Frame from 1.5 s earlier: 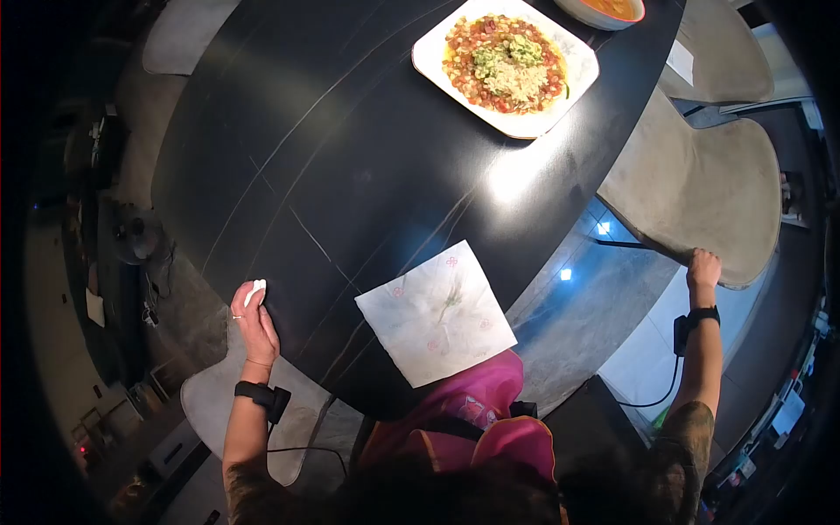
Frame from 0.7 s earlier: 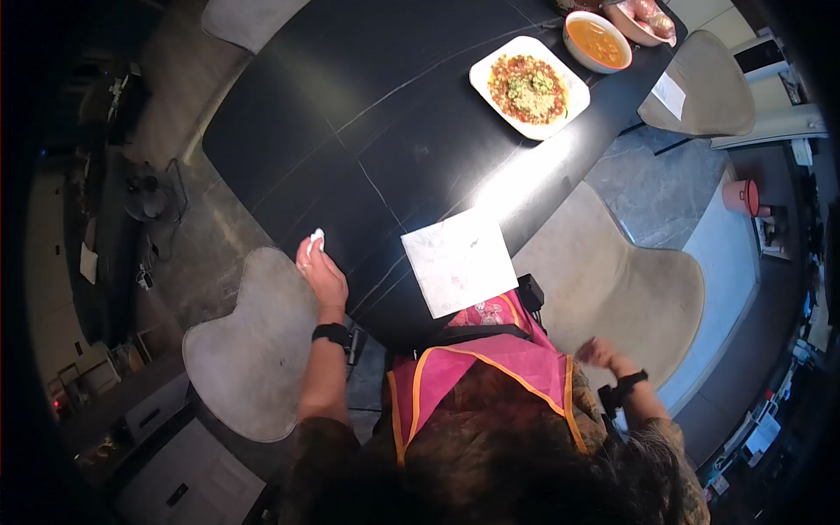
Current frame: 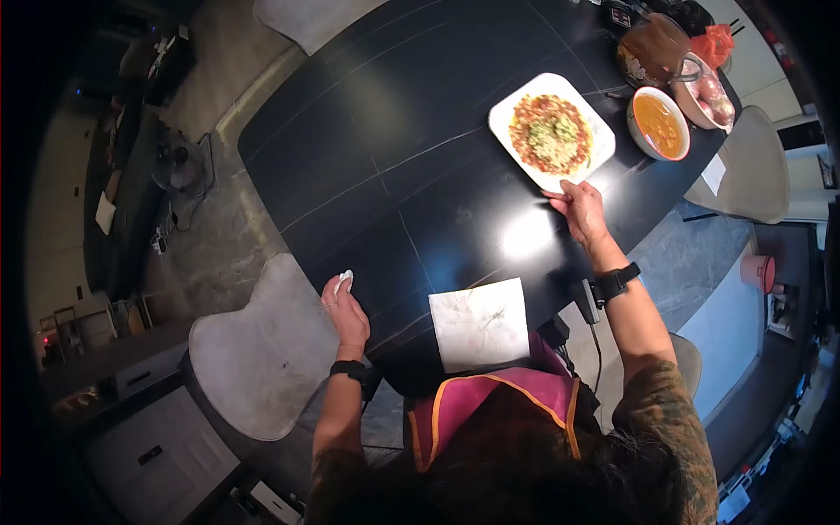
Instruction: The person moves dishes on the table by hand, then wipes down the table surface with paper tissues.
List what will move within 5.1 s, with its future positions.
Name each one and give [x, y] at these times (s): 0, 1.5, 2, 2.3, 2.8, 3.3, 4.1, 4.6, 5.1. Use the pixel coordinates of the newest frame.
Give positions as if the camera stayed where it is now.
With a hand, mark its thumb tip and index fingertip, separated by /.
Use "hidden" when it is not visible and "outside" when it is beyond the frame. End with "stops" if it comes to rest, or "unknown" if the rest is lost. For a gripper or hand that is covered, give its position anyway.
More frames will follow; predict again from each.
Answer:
white square plate of food: [551, 133] [424, 67] stops
bowl of orange soup: [658, 125] [660, 126] [645, 117] [598, 79] [526, 19] [534, 33] stops
dark chopstick: hidden hidden hidden hidden hidden hidden [625, 79] [624, 76] [650, 109]
dark chopstick: hidden hidden hidden hidden hidden hidden [626, 76] [625, 71] [647, 93]
small crumpled white tissue: [344, 280] [358, 291] [420, 346] [417, 344] [392, 340] [389, 333] stops
left hand: [348, 295]/[348, 279] [358, 303]/[352, 289] [421, 360]/[415, 345] [419, 357]/[412, 344] [396, 352]/[385, 341] [395, 346]/[384, 336] stops
right hand: [563, 180]/[559, 180] [686, 141]/[663, 139] [663, 131]/[643, 120] [619, 92]/[598, 82] [544, 26]/[530, 23] [555, 48]/[546, 46] [642, 96]/[642, 86] [629, 78]/[633, 72] [583, 163]/[574, 145]

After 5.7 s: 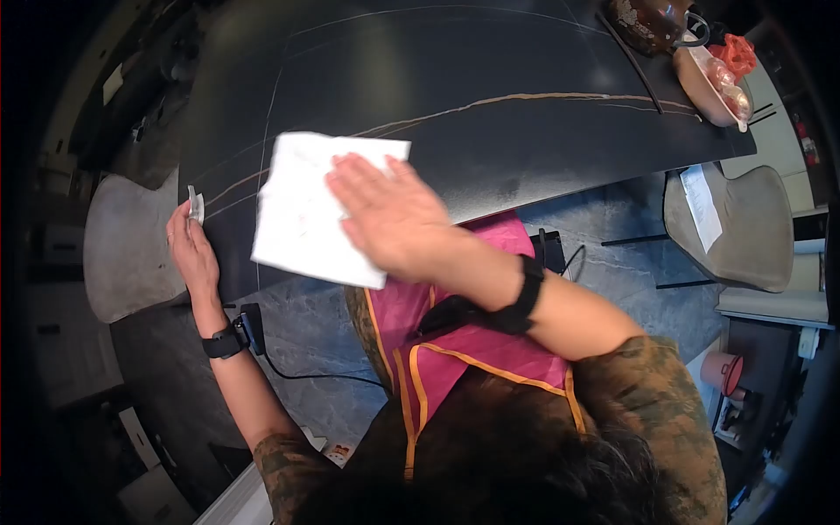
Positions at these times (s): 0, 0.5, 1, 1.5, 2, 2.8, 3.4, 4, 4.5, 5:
brown glass pitcher: [650, 21] [650, 21] [650, 21] [650, 21] [650, 21] [650, 21] [650, 21] [650, 21] [614, 9] outside
large white paper towel: [325, 207] [593, 149] [398, 187] [614, 125] [680, 125] [701, 136] [688, 121] [656, 75] [623, 40] [602, 32]
right hand: [347, 219]/[334, 173] [626, 159]/[619, 120] [361, 231]/[357, 174] [600, 129]/[604, 96] [695, 133]/[696, 127] [697, 111]/[698, 113] [688, 97]/[688, 94] [660, 45]/[661, 47] [636, 19]/[639, 22] [609, 7]/[609, 8]

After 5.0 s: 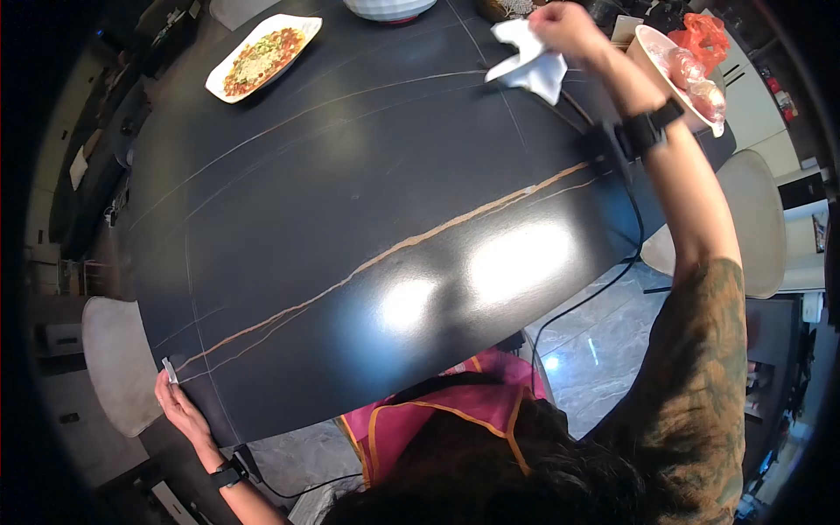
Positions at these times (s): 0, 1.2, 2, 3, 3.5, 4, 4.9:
large white paper towel: [529, 62] [609, 62] [608, 79] [613, 153] [539, 213] [516, 208] [551, 231]
right hand: [532, 26]/[532, 27] [612, 37]/[610, 30] [605, 58]/[603, 54] [642, 116]/[624, 102] [564, 186]/[555, 171] [537, 227]/[531, 193] [549, 276]/[583, 216]

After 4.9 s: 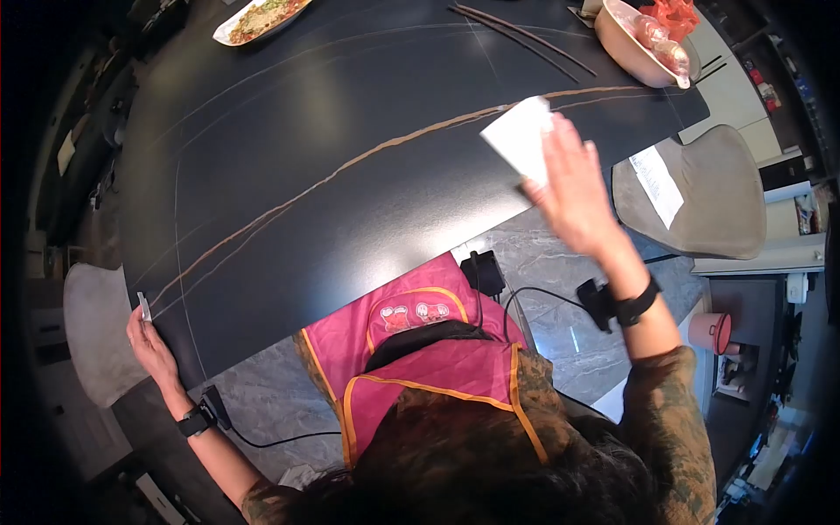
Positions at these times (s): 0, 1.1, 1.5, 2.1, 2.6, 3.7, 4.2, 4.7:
large white paper towel: [522, 139] [326, 135] [467, 138] [287, 91] [269, 66] [271, 216] [203, 157] [190, 186]
right hand: [524, 180]/[551, 128] [334, 175]/[356, 115] [473, 187]/[487, 120] [281, 116]/[306, 69] [269, 138]/[295, 80] [295, 219]/[281, 209] [208, 149]/[207, 149] [197, 178]/[195, 176]

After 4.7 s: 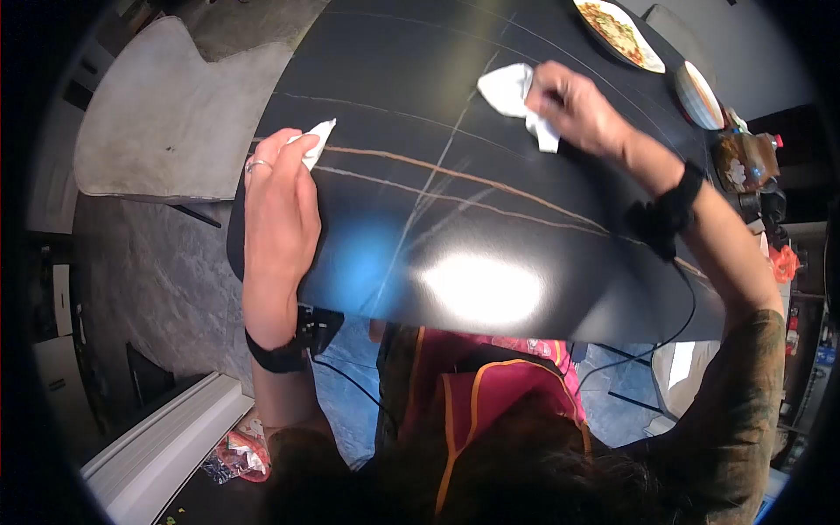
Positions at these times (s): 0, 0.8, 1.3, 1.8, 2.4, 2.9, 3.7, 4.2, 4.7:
large white paper towel: [517, 98] [506, 283] [381, 290] [681, 289] [306, 275] [265, 196] [230, 210] [535, 297] [497, 293]
small crumpled white tissue: [315, 142] [212, 210] [218, 272] [269, 340] [242, 496] hidden hidden hidden hidden
left hand: [299, 167]/[312, 137] [205, 219]/[200, 194] [204, 273]/[195, 252] [253, 323]/[244, 317] [242, 496]/[237, 498] [257, 441]/[244, 436] [254, 381]/[251, 366] outside outside
right hand: [535, 104]/[539, 102] [540, 298]/[535, 302] [429, 302]/[415, 304] [684, 300]/[685, 306] [316, 276]/[327, 276] [274, 193]/[280, 184] [248, 200]/[242, 194] [558, 302]/[564, 303] [530, 297]/[536, 301]

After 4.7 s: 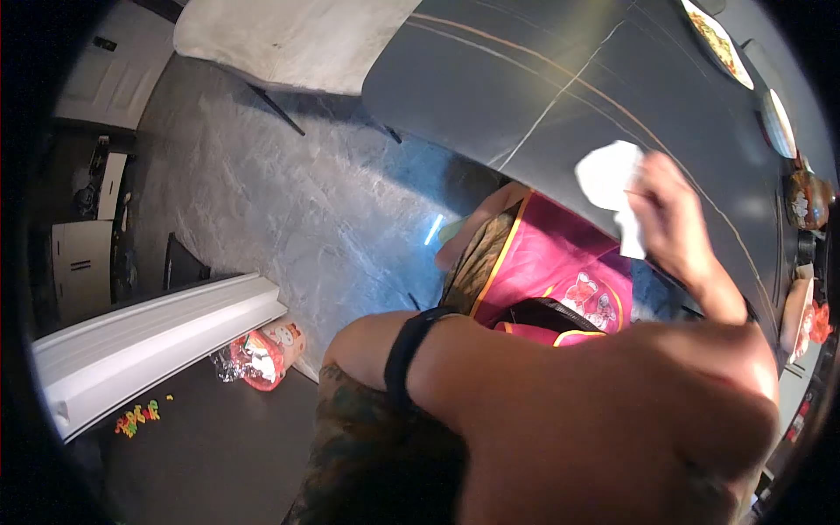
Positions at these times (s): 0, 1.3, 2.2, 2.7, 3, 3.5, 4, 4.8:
large white paper towel: [613, 186] [554, 47] [765, 318] [628, 186] [723, 275] [758, 314] [610, 158] [754, 246]
left hand: outside [431, 62]/[451, 54] [417, 61]/[434, 51] [412, 61]/[428, 51] [409, 61]/[425, 51] [411, 60]/[427, 49] [421, 63]/[438, 53] [416, 63]/[431, 48]
right hand: [640, 199]/[646, 200] [579, 66]/[579, 57] [764, 323]/[764, 329] [618, 226]/[627, 221] [720, 294]/[727, 291] [753, 319]/[759, 313] [562, 216]/[606, 166] [739, 259]/[754, 245]

